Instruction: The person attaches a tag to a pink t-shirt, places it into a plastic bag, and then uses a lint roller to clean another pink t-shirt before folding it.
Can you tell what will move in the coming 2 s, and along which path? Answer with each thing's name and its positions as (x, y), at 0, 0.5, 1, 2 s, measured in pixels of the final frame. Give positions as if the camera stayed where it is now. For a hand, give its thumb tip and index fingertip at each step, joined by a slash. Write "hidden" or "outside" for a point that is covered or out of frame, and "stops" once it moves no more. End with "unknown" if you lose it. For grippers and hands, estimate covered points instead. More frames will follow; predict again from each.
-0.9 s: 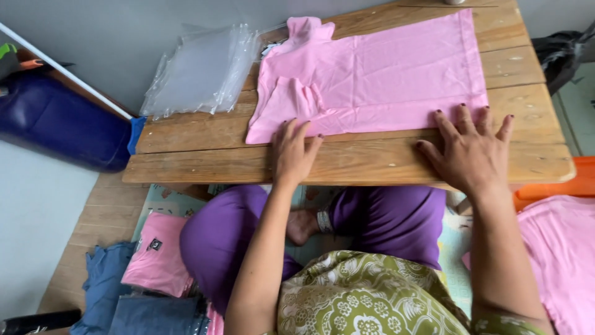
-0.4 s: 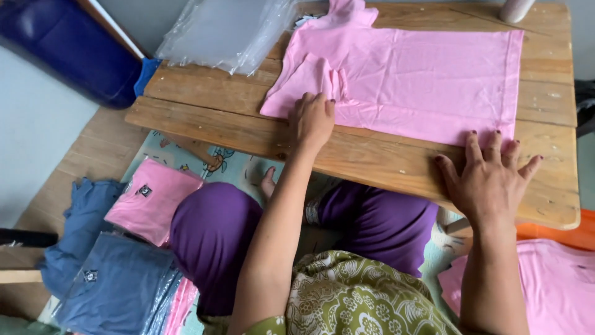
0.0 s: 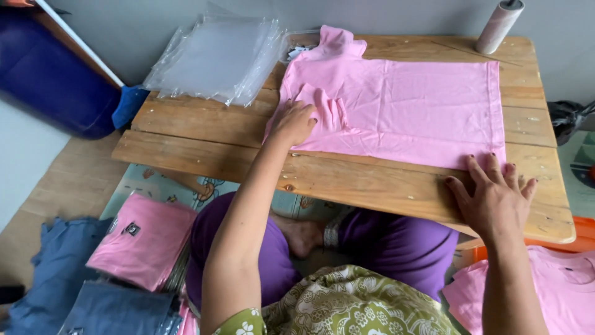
left hand: (314, 118)/(314, 114) (319, 134)/(314, 97) (315, 132)/(304, 94) (327, 112)/(325, 84)
right hand: (446, 181)/(468, 158) (342, 113)/(341, 102) (345, 103)/(355, 87) (432, 116)/(436, 81)

